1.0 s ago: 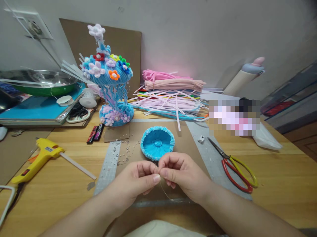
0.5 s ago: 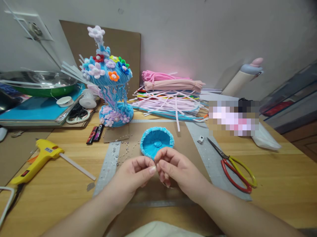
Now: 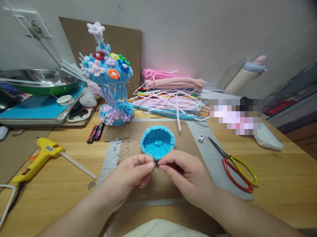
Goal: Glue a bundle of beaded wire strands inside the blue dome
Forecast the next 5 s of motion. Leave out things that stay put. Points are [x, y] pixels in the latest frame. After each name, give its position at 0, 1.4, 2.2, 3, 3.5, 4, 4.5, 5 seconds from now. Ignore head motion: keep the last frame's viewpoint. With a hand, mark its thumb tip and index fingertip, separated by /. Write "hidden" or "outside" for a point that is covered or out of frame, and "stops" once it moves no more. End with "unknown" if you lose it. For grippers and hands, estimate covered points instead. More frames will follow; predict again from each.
left hand: [156, 163]/[152, 172] [158, 169]/[157, 176] [159, 168]/[156, 173] [153, 159]/[152, 165] [158, 163]/[158, 168] [161, 165]/[155, 170] stops
right hand: [162, 166]/[159, 170] [165, 161]/[162, 165] [162, 161]/[161, 163] [163, 161]/[155, 157] [162, 162]/[156, 163] [161, 159]/[158, 157] [162, 157]/[158, 160] [160, 162]/[156, 161]

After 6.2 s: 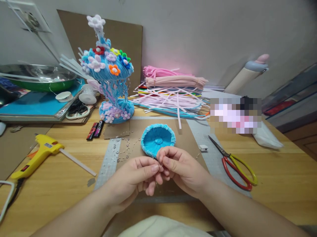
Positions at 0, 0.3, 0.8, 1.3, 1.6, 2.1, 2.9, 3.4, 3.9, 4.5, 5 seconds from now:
thin wire string light with white battery box: [160, 166] [160, 168] [160, 176] [160, 162] [160, 164] [158, 162] [159, 165] [160, 172] [159, 165] [160, 171] [160, 172]
left hand: [163, 166]/[165, 174] [163, 170]/[159, 178] [163, 181]/[159, 186] [154, 170]/[160, 162] [152, 167]/[159, 164] [151, 167]/[157, 160] [156, 169]/[156, 175] [164, 175]/[158, 183] [161, 169]/[154, 176] [164, 175]/[159, 183] [167, 178]/[160, 185]
right hand: [162, 158]/[161, 163] [161, 161]/[161, 163] [160, 171]/[158, 173] [163, 158]/[167, 159] [163, 161]/[167, 163] [161, 159]/[163, 163] [161, 161]/[164, 166] [158, 163]/[161, 167] [162, 158]/[167, 164] [159, 163]/[162, 167] [158, 162]/[164, 168]

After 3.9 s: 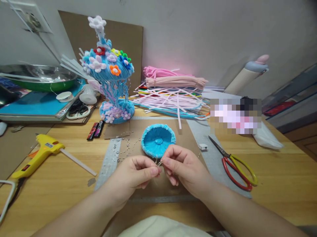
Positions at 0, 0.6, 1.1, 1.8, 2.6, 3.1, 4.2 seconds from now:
thin wire string light with white battery box: [159, 165] [160, 171] [160, 172] [154, 161] [159, 166] stops
left hand: [161, 169]/[154, 176] [164, 175]/[159, 182] [167, 177]/[160, 184] [154, 159]/[153, 165] [162, 170]/[161, 175] [161, 167]/[161, 172] [166, 169]/[159, 177]
right hand: [162, 158]/[167, 164] [159, 163]/[162, 166] [159, 162]/[164, 168] [157, 168]/[160, 172] [161, 161]/[163, 164] [158, 162]/[161, 165] [158, 159]/[163, 163]

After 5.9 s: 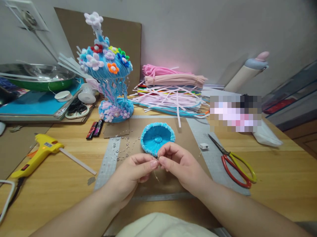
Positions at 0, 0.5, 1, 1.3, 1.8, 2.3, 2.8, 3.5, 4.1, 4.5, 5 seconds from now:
left hand: [159, 162]/[156, 169] [151, 152]/[150, 160] [157, 159]/[150, 169] [158, 160]/[153, 169] [157, 159]/[155, 170] [159, 161]/[156, 172] [164, 161]/[160, 172] [162, 162]/[161, 172] [161, 164]/[155, 173] [162, 167]/[154, 174] [159, 162]/[155, 170]
right hand: [156, 159]/[161, 160] [156, 167]/[156, 169] [159, 155]/[161, 158] [160, 155]/[159, 153] [161, 157]/[157, 155] [160, 154]/[159, 156] [159, 151]/[161, 159] [162, 152]/[162, 155] [157, 160]/[161, 163] [162, 159]/[162, 158] [158, 158]/[159, 157]

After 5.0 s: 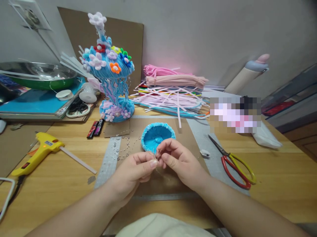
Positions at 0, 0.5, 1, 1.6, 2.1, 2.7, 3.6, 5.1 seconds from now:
left hand: [160, 161]/[155, 169] [156, 154]/[154, 162] [157, 157]/[156, 158] [160, 159]/[155, 161] [160, 159]/[155, 163] [164, 169]/[160, 181] [157, 156]/[155, 162] [161, 162]/[159, 172]
right hand: [160, 157]/[160, 157] [156, 159]/[161, 167] [156, 160]/[163, 169] [157, 160]/[162, 170] [156, 161]/[159, 164] [158, 161]/[156, 164] [159, 155]/[162, 160] [162, 159]/[160, 156]

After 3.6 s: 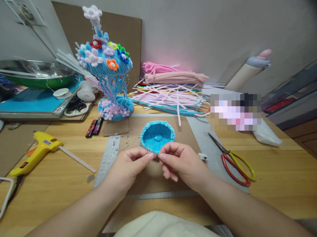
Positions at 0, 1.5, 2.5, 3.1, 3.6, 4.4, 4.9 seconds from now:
left hand: [156, 155]/[154, 161] [160, 161]/[158, 171] [162, 163]/[156, 174] [156, 155]/[153, 164] [157, 155]/[154, 163] [154, 152]/[150, 158] [153, 150]/[151, 155]
right hand: [157, 154]/[161, 159] [161, 157]/[158, 155] [161, 157]/[163, 157] [154, 160]/[155, 155] [153, 159]/[156, 170] [156, 156]/[159, 159] [159, 153]/[158, 150]

